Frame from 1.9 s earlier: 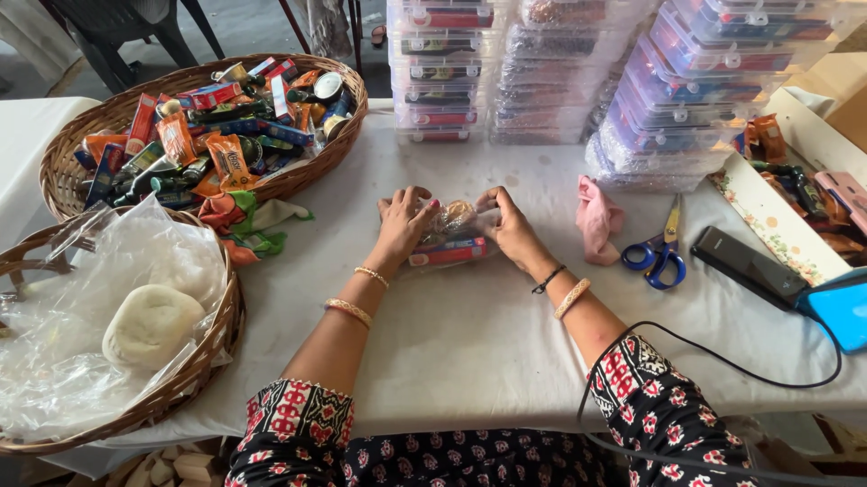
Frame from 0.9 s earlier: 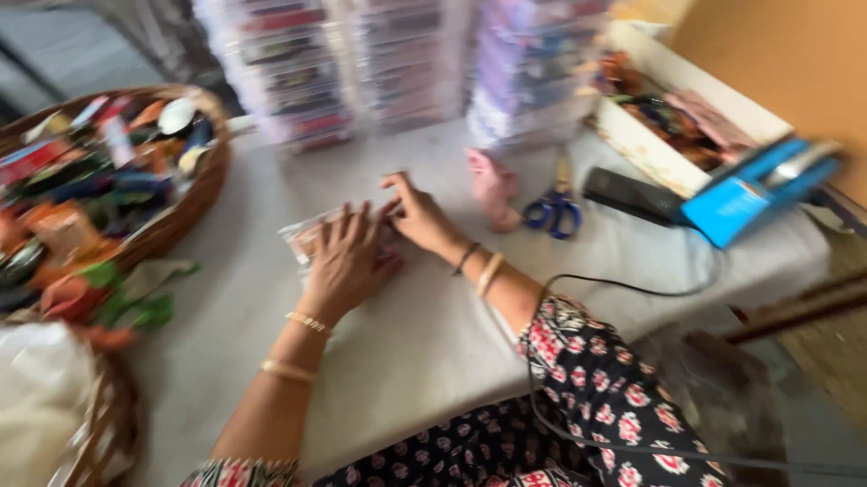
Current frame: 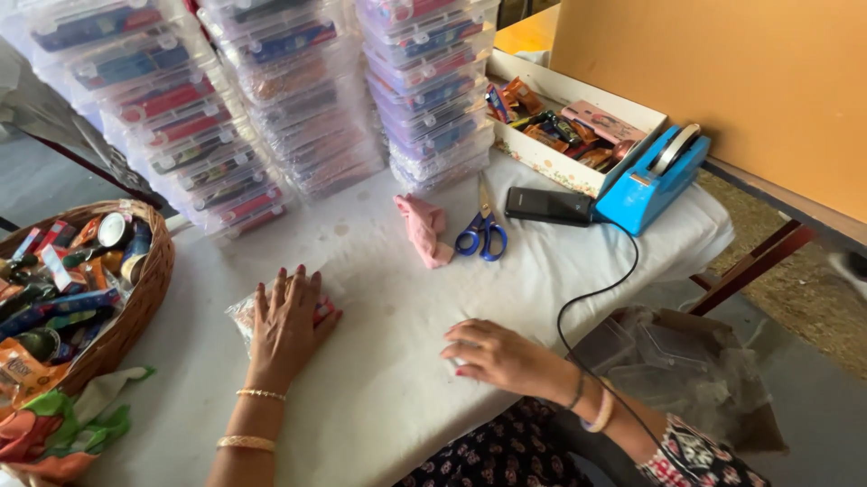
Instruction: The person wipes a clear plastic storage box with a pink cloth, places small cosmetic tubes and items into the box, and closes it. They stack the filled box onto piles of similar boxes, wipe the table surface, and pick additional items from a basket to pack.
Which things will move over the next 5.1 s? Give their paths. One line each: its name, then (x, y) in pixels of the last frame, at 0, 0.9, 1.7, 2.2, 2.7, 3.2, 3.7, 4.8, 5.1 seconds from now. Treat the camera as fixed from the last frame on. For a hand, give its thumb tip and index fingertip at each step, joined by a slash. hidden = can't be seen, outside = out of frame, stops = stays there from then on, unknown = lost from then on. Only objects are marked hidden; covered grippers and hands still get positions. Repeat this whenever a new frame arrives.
clear plastic pouch of toiletries: (278, 311) (313, 297) (313, 297) (313, 297) (300, 319) (289, 313) (285, 310) (311, 289) (310, 288)
pink cloth: (424, 227) (424, 227) (424, 227) (424, 227) (424, 227) (402, 241) (300, 270) (415, 209) (415, 209)
left hand: (338, 312)/(314, 274) (550, 150)/(546, 137) (544, 142)/(540, 128) (324, 342)/(289, 292) (347, 324)/(304, 275) (342, 310)/(301, 274) (338, 311)/(290, 275) (307, 293)/(270, 269) (281, 291)/(254, 272)
right hand: (457, 378)/(450, 358) (506, 347)/(511, 315) (516, 331)/(520, 313) (529, 322)/(532, 312) (413, 291)/(408, 257) (390, 215)/(377, 207) (311, 272)/(295, 261) (347, 230)/(337, 221) (328, 253)/(318, 233)

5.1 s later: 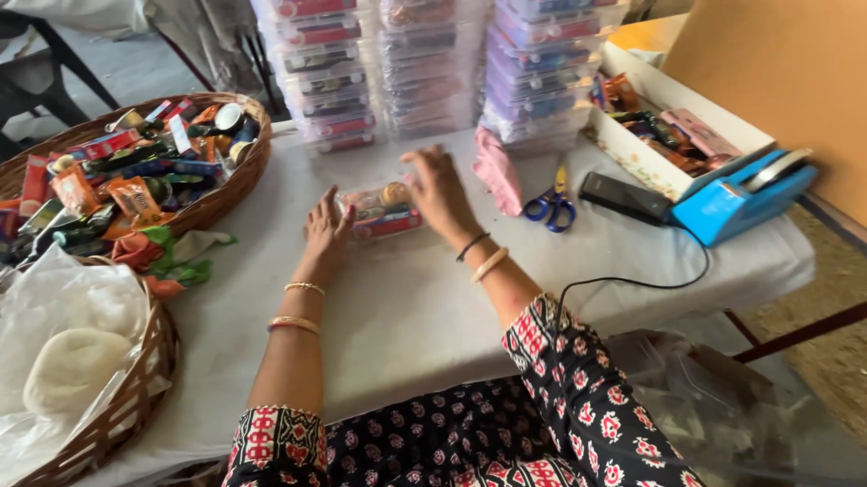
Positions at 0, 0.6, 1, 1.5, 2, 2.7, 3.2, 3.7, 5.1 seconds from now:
pink cloth: (497, 170) (497, 170) (497, 170) (497, 170) (497, 170) (497, 170) (497, 170) (497, 170) (362, 142)
clear plastic hinged box: hidden hidden hidden hidden hidden (642, 414) (697, 428) (625, 422) (379, 179)
left hand: (353, 208)/(334, 185) (350, 207)/(318, 171) (351, 317)/(325, 279) (334, 328)/(305, 297) (325, 332)/(296, 302) (322, 328)/(293, 299) (324, 332)/(304, 308) (504, 425)/(505, 393) (349, 174)/(340, 156)
right hand: (408, 181)/(406, 160) (464, 327)/(464, 302) (499, 364)/(485, 330) (655, 409)/(661, 396) (641, 424)/(663, 417) (664, 409)/(690, 418) (721, 446)/(706, 428) (644, 392)/(620, 373) (379, 158)/(373, 153)

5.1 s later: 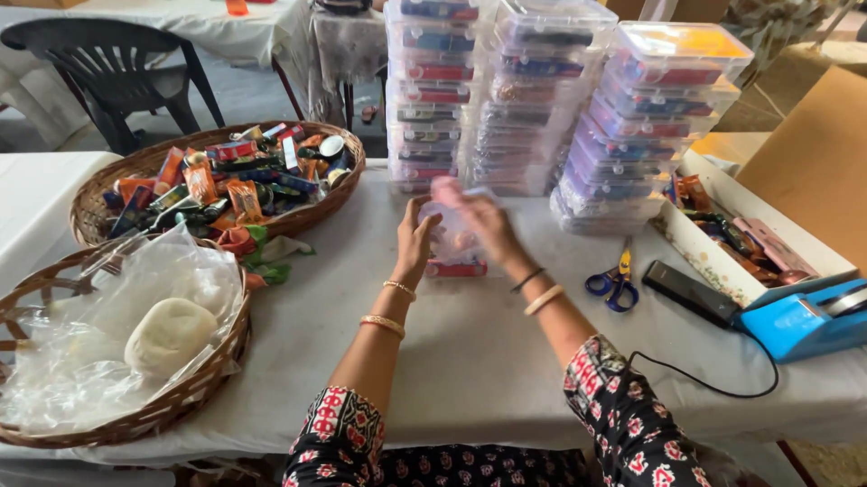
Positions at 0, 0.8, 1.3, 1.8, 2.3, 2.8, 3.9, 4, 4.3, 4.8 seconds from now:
pink cloth: (448, 193) (461, 192) (487, 219) (509, 209) (516, 206) (507, 204) (504, 197) (487, 215) (439, 250) (453, 230)
clear plastic hinged box: (457, 230) (461, 237) (474, 225) (482, 222) (480, 219) (455, 224) (460, 236) (453, 235) (452, 238) (435, 225)
left hand: (430, 219)/(425, 201) (428, 230)/(428, 212) (454, 237)/(429, 203) (478, 256)/(452, 211) (471, 248)/(448, 215) (397, 211)/(401, 210) (410, 213)/(430, 222) (399, 212)/(421, 217) (390, 211)/(408, 218) (372, 210)/(396, 213)
right hand: (464, 211)/(458, 206) (454, 232)/(451, 204) (517, 206)/(505, 202) (546, 199)/(509, 186) (515, 204)/(517, 188) (505, 215)/(516, 193) (502, 212)/(498, 206) (486, 222)/(487, 216) (427, 290)/(420, 277) (460, 256)/(455, 250)

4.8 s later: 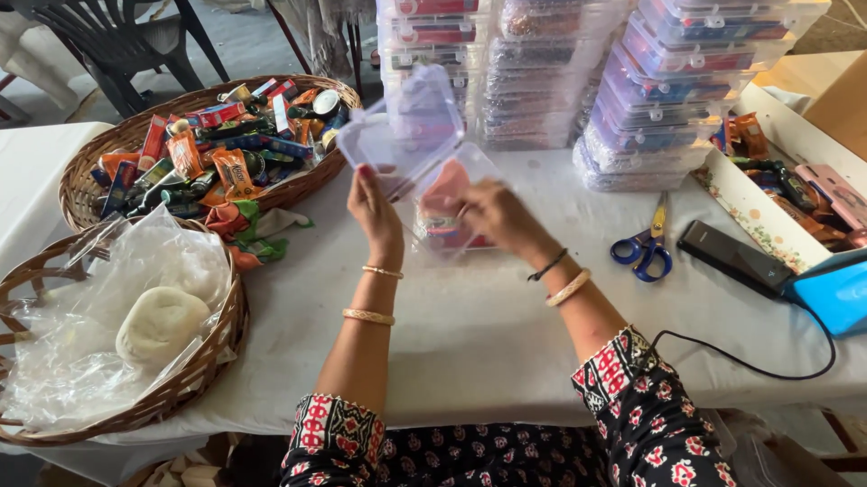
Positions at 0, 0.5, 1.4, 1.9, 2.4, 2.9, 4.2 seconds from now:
clear plastic pouch of toiletries: (454, 227) (454, 227) (493, 213) (531, 163) (453, 227) (459, 225) (456, 219)
pink cloth: (447, 189) (564, 178) stops
clear plastic hinged box: (433, 183) (414, 182) (421, 212) (457, 222) stops
left hand: (363, 168)/(392, 170) (318, 169)/(351, 169) (350, 177)/(362, 184) (420, 211)/(396, 167) (425, 190)/(418, 177) (469, 225)/(456, 196) (447, 238)/(444, 208)
right hand: (463, 215)/(458, 208) (496, 191)/(508, 177) (509, 185)/(511, 173) (585, 136)/(596, 124) (483, 192)/(479, 183) (490, 192)/(478, 184) (490, 241)/(464, 193)

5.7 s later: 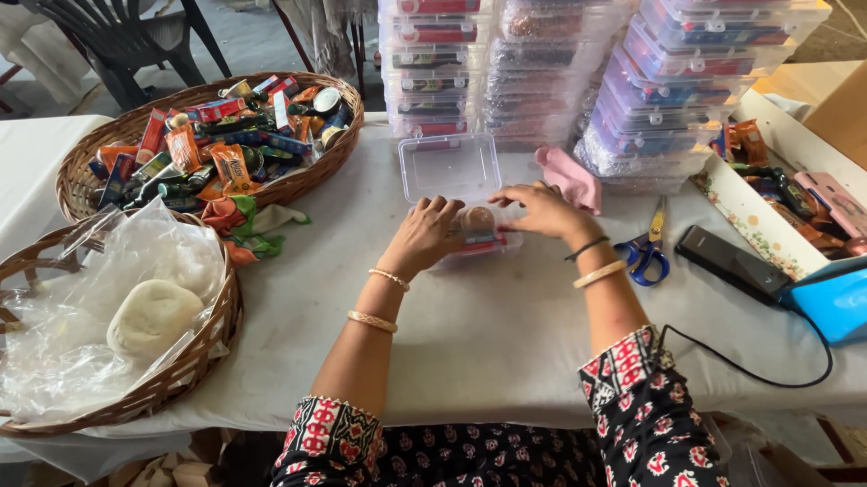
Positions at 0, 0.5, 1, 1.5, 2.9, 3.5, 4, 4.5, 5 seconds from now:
left hand: (459, 237)/(460, 207) (467, 250)/(467, 205) (465, 252)/(461, 211) (465, 252)/(464, 220) (469, 254)/(472, 209) (471, 250)/(470, 209) (443, 189)/(426, 166) (385, 167)/(395, 156) (429, 198)/(403, 186)
right hand: (500, 221)/(493, 194) (503, 245)/(482, 203) (469, 216)/(467, 203) (504, 196)/(513, 185) (497, 208)/(503, 192) (502, 206)/(509, 188) (495, 201)/(511, 183) (528, 166)/(513, 181) (506, 216)/(508, 205)

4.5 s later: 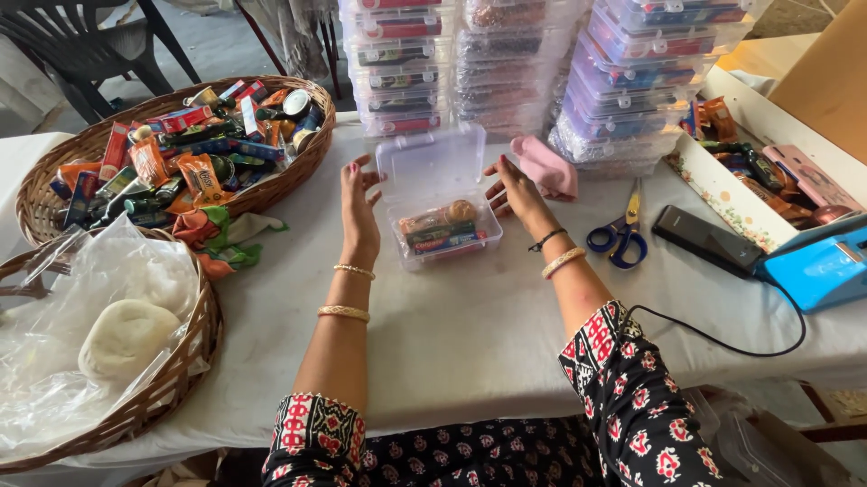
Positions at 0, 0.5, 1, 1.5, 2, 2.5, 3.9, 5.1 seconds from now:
clear plastic pouch of toiletries: (440, 229) (441, 230) (439, 203) (439, 201) (441, 182) (444, 193) hidden hidden
clear plastic hinged box: (440, 221) (445, 227) (440, 202) (440, 200) (442, 180) (444, 191) (409, 193) (408, 195)
left hand: (357, 169)/(367, 158) (404, 197)/(378, 187) (407, 207)/(381, 187) (407, 201)/(384, 180) (409, 197)/(392, 174) (420, 212)/(390, 183) outside outside
right hand: (500, 158)/(488, 174) (482, 209)/(484, 198) (480, 217)/(474, 176) (477, 226)/(472, 179) (477, 209)/(474, 170) (473, 218)/(477, 176) (489, 192)/(493, 175) (485, 192)/(488, 176)

